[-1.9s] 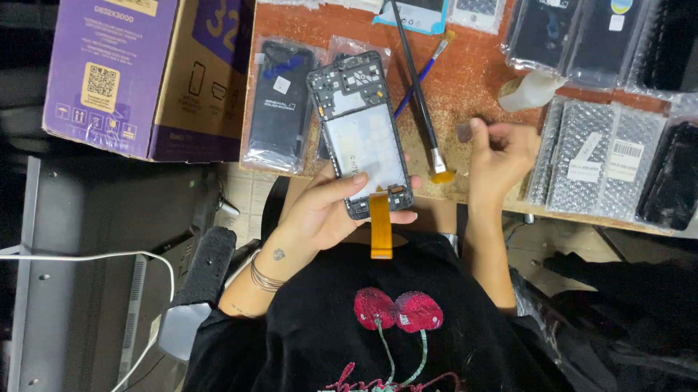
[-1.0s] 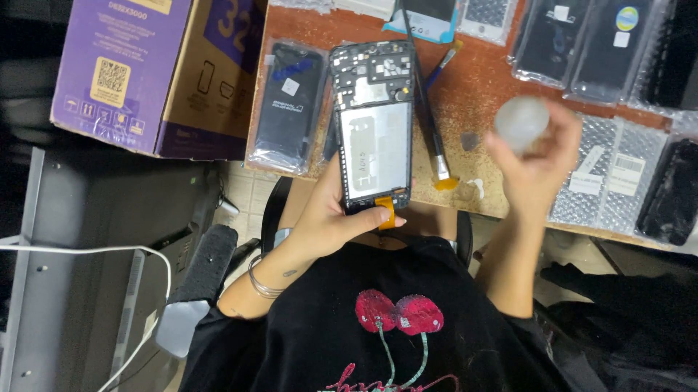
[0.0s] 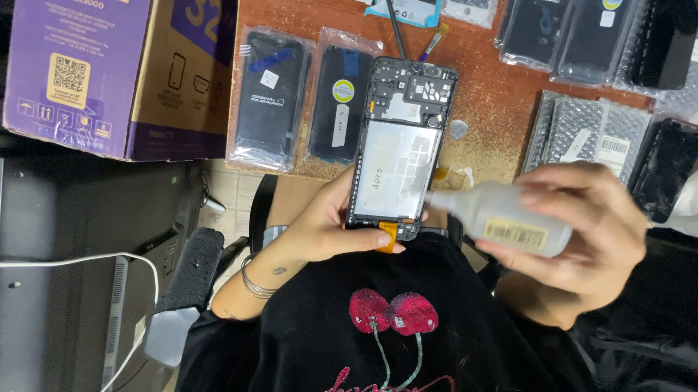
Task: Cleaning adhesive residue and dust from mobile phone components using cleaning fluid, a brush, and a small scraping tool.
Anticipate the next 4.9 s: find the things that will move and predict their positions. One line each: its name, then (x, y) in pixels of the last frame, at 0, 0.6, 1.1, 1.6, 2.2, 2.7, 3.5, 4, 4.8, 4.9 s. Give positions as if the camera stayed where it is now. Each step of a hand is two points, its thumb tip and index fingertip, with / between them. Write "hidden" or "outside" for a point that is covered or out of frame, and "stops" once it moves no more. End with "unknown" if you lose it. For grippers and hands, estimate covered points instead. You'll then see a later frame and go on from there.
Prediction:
phone screen assembly with orange flex cable: (400, 148) (408, 158) (409, 159) (405, 156) (371, 137) (341, 111) (345, 97) (342, 95) (347, 101) (357, 109)
translucent squeeze bottle of cleaning fluid: (510, 219) (515, 212) (507, 192) (492, 190) (528, 103) (519, 105) stops
long black brush with yellow bristles: (398, 38) (398, 38) (398, 38) (398, 38) (398, 38) (398, 38) (492, 148) (494, 133) (501, 165) (508, 157)
left hand: (390, 244)/(402, 173) (388, 249)/(408, 180) (385, 249)/(406, 182) (387, 242)/(403, 178) (371, 217)/(376, 144) (362, 206)/(351, 139) (382, 170)/(354, 119) (369, 160)/(347, 116) (363, 170)/(344, 123) (373, 175)/(357, 128)
right hand: (482, 243)/(529, 200) (482, 284)/(507, 235) (479, 216)/(538, 167) (469, 221)/(511, 165) (503, 122)/(586, 82) (519, 122)/(569, 129) (396, 146)/(407, 144) (381, 124)/(389, 124) (386, 140)/(394, 144) (403, 127)/(409, 131)

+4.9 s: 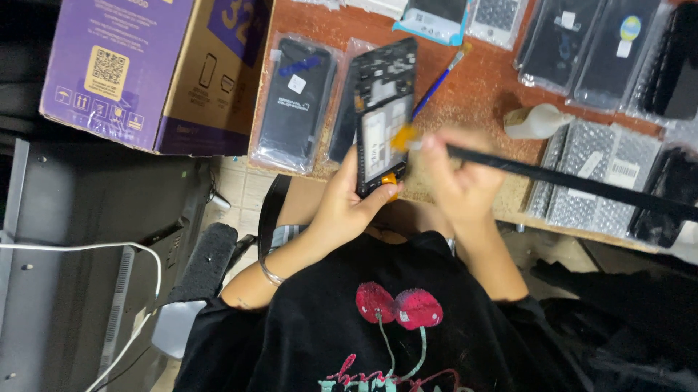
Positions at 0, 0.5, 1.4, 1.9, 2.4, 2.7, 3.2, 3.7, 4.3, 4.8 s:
phone screen assembly with orange flex cable: (384, 117) (392, 126) (413, 147) (413, 142) (406, 137) (399, 129) (404, 130) (404, 130) (404, 132) (404, 136)
long black brush with yellow bristles: (534, 172) (495, 205) (512, 202) (532, 211) (528, 208) (536, 224) (512, 232) (509, 226) (517, 231) (511, 244)
left hand: (395, 182)/(383, 135) (401, 195)/(390, 142) (407, 227)/(408, 165) (408, 222)/(408, 160) (406, 213)/(403, 154) (403, 202)/(396, 147) (403, 199)/(400, 152) (401, 198)/(402, 152) (398, 202)/(397, 152) (401, 206)/(398, 154)
right hand: (431, 137)/(437, 141) (402, 150)/(403, 145) (438, 159)/(433, 161) (446, 163)/(436, 163) (453, 159)/(443, 156) (423, 184)/(422, 189) (417, 171)/(408, 171) (420, 162)/(413, 157) (420, 178)/(413, 181) (420, 178)/(409, 179)

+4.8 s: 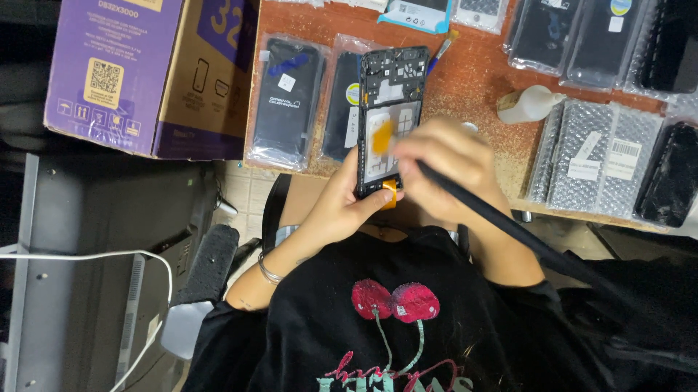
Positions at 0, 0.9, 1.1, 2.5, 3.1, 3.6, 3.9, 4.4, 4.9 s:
phone screen assembly with orange flex cable: (390, 122) (391, 120) (396, 123) (379, 100) (379, 102) (357, 96) (355, 87) (360, 90) (361, 94)
long black brush with yellow bristles: (496, 218) (498, 218) (500, 213) (524, 155) (516, 207) (480, 223) (462, 237) (465, 228) (478, 219)
left hand: (392, 192)/(385, 140) (390, 190)/(382, 138) (393, 189)/(386, 136) (390, 168)/(386, 130) (385, 169)/(381, 129) (379, 161)/(366, 121) (372, 165)/(363, 122) (371, 161)/(365, 123) (377, 163)/(370, 121)
right hand: (401, 156)/(390, 159) (394, 171)/(386, 176) (389, 176)/(384, 184) (420, 121)/(417, 125) (423, 140)/(410, 140) (404, 153)/(394, 147) (386, 176)/(376, 170) (386, 173)/(372, 166) (401, 158)/(391, 158)

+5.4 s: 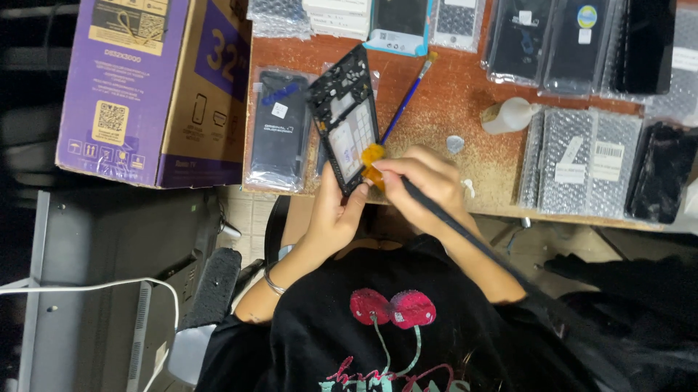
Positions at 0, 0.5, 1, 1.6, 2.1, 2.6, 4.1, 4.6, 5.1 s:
phone screen assembly with orange flex cable: (346, 121) (376, 133) (390, 135) (393, 134) (392, 131) (390, 131) (382, 140) (381, 126) (376, 117)
long black brush with yellow bristles: (464, 233) (492, 238) (513, 229) (466, 254) (494, 235) (492, 239) (478, 244) (483, 230) (460, 238)
left hand: (361, 182)/(353, 145) (374, 193)/(375, 157) (376, 199)/(383, 162) (364, 195)/(374, 158) (370, 192)/(384, 153) (370, 191)/(375, 155) (368, 194)/(376, 158) (370, 187)/(376, 148) (366, 177)/(368, 142)
right hand: (386, 170)/(376, 165) (400, 176)/(389, 173) (426, 144)/(414, 139) (385, 200)/(375, 202) (403, 162)/(391, 147) (391, 178)/(382, 181) (406, 160)/(396, 153) (410, 151)/(400, 144) (394, 175)/(387, 174)

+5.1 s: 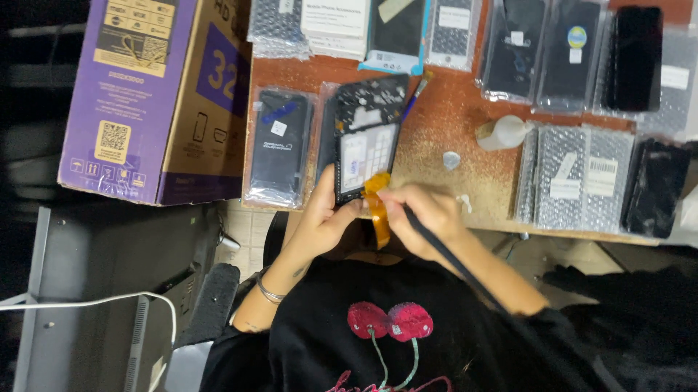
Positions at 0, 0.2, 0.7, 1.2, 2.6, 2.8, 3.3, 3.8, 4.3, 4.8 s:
phone screen assembly with orange flex cable: (369, 139) (389, 149) (391, 150) (383, 151) (379, 158) (379, 161) (371, 158) (372, 164) (339, 131) (320, 112)
long black brush with yellow bristles: (453, 259) (480, 231) (448, 233) (516, 246) (489, 248) (505, 242) (521, 242) (522, 239) (551, 224) (450, 284)
left hand: (360, 198)/(362, 163) (373, 206)/(380, 170) (377, 212)/(385, 173) (365, 206)/(373, 173) (370, 210)/(371, 173) (364, 212)/(368, 175) (355, 206)/(357, 171) (366, 214)/(368, 175) (359, 205)/(344, 147) (339, 179)/(324, 136)
right hand: (387, 197)/(380, 196) (418, 164)/(407, 158) (385, 193)/(381, 194) (435, 175)/(420, 171) (410, 164)/(404, 154) (440, 158)/(429, 152) (420, 161)/(413, 162) (439, 144)/(427, 142) (467, 152)/(453, 149) (377, 209)/(376, 217)

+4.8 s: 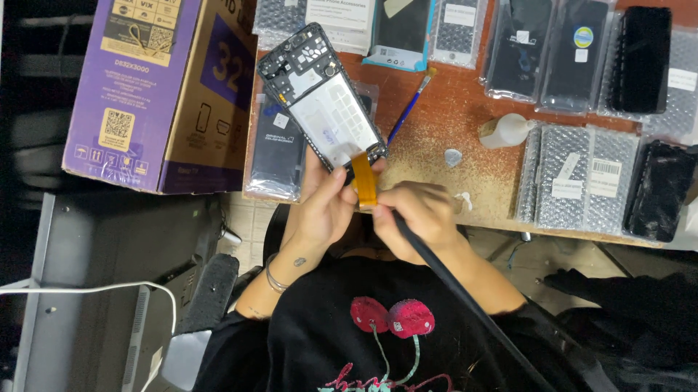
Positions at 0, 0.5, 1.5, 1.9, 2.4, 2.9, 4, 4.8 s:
phone screen assembly with orange flex cable: (323, 105) (322, 108) (324, 140) (360, 164) (367, 165) (357, 166) (351, 169) (401, 168)
long black brush with yellow bristles: (447, 278) (453, 275) (455, 241) (486, 198) (473, 210) (495, 200) (425, 125) (425, 125)
left hand: (341, 172)/(327, 129) (339, 169)/(318, 132) (300, 143)/(358, 113) (330, 152)/(386, 150) (333, 147)/(378, 146) (322, 142)/(389, 148) (306, 173)/(380, 147) (407, 204)/(393, 129)
right hand: (377, 200)/(375, 209) (366, 195)/(372, 205) (370, 203)/(367, 185) (375, 139)/(378, 158) (371, 148)/(376, 161) (398, 134)/(400, 144) (383, 215)/(392, 187) (386, 232)/(404, 164)

